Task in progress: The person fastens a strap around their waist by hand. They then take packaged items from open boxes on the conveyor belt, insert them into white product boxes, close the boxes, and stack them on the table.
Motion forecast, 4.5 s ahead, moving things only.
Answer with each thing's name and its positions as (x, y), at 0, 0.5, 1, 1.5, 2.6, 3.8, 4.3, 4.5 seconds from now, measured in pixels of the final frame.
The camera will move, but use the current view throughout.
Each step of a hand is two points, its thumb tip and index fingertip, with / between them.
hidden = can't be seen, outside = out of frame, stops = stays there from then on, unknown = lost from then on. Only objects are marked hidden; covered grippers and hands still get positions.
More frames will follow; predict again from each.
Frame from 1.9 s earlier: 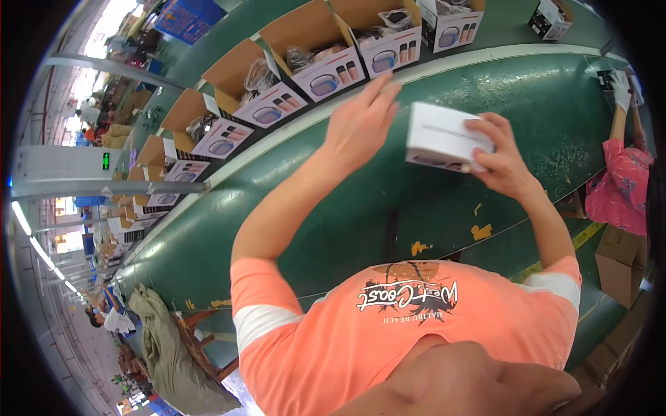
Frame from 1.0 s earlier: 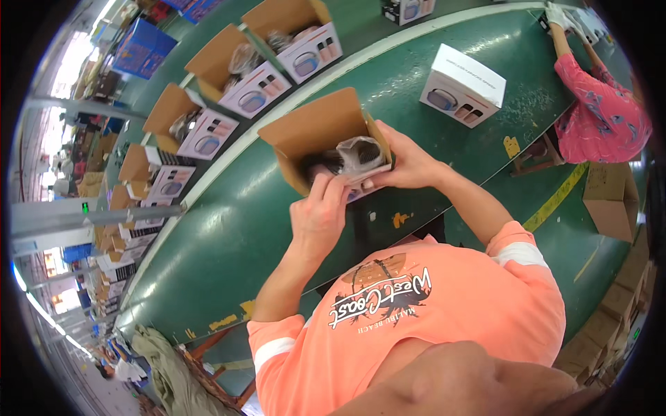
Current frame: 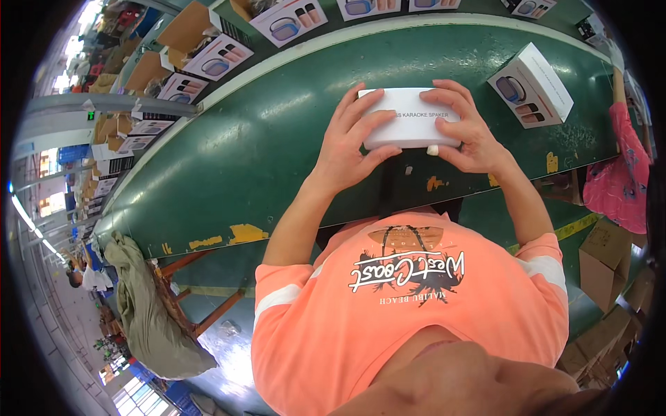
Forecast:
white karaoke speaker box: (408, 118) (391, 122) (376, 125) (491, 97) (445, 104) stops
white karaoke speaker box: (369, 6) (369, 6) (369, 6) (369, 6) (348, 123) (288, 168) (271, 170) (345, 147)
left hand: (394, 149)/(390, 114) (373, 154)/(388, 127) (354, 159)/(370, 132) (393, 21)/outside (253, 178)/(235, 157) (264, 204)/(262, 184) (237, 193)/(233, 167) (239, 57)/(233, 21)
right hand: (432, 147)/(446, 134) (421, 153)/(439, 142) (410, 153)/(425, 144) (489, 144)/(505, 142) (388, 129)/(378, 82) (315, 201)/(327, 194) (315, 204)/(309, 200) (362, 205)/(370, 200)

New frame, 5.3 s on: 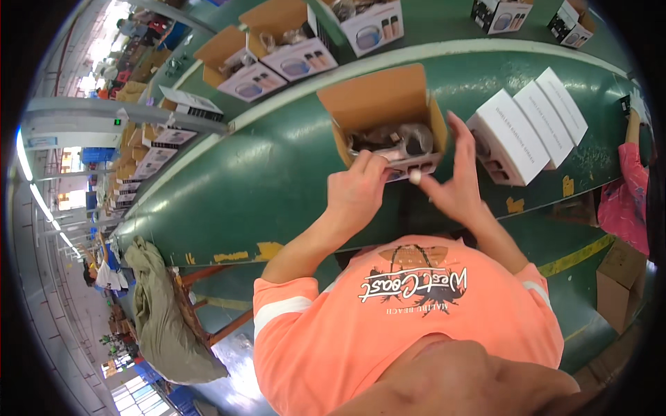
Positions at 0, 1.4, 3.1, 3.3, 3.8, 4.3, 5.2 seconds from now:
white karaoke speaker box: (387, 130) (391, 156) (423, 168) stops
white karaoke speaker box: (292, 44) (292, 44) (321, 182) (338, 176) (327, 204) (326, 195) (328, 195)
left hand: (386, 170)/(383, 162) (373, 188)/(378, 163) (312, 230)/(306, 224) (270, 206)/(257, 181) (314, 233)/(293, 198) (312, 227)/(308, 203) (297, 216)/(265, 180)
right hand: (417, 175)/(454, 121) (422, 180)/(438, 167) (358, 217)/(368, 163) (380, 177)/(381, 146) (354, 224)/(331, 200) (353, 220)/(365, 211) (341, 239)/(344, 234)

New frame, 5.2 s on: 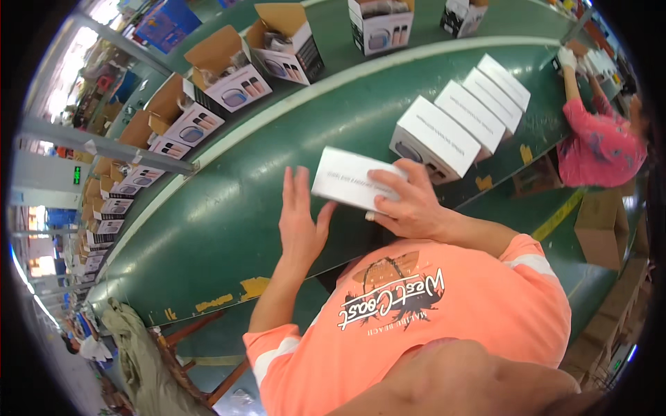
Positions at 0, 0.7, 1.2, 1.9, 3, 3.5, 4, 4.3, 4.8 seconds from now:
white karaoke speaker box: (470, 119) (470, 119) (470, 119) (470, 119) (470, 119) (470, 119) (470, 119) (464, 127) (463, 132)
white karaoke speaker box: (435, 140) (435, 140) (435, 140) (435, 140) (435, 140) (435, 140) (435, 140) (420, 141) (412, 151)
white karaoke speaker box: (357, 181) (384, 158) (384, 158) (384, 158) (384, 158) (384, 158) (384, 158) (376, 161) (353, 180)
white karaoke speaker box: (232, 75) (230, 65) (230, 100) (255, 230) (264, 244) (273, 242) (313, 202) (324, 199) (298, 217)
white karaoke speaker box: (161, 140) (161, 140) (161, 140) (161, 140) (161, 140) (161, 140) (161, 140) (161, 140) (212, 76)
left hand: (333, 204)/(302, 171) (259, 100)/(244, 82) (241, 125)/(232, 122) (243, 231)/(224, 204) (276, 263)/(270, 240) (273, 266)/(270, 240) (318, 230)/(260, 190) (356, 259)/(272, 194) (213, 105)/(199, 88)
right hand: (379, 214)/(385, 203) (371, 225)/(370, 208) (347, 243)/(348, 219) (313, 214)/(308, 180) (312, 257)/(322, 246) (317, 262)/(318, 254) (399, 213)/(410, 199) (525, 105)/(519, 97) (549, 155)/(543, 137)

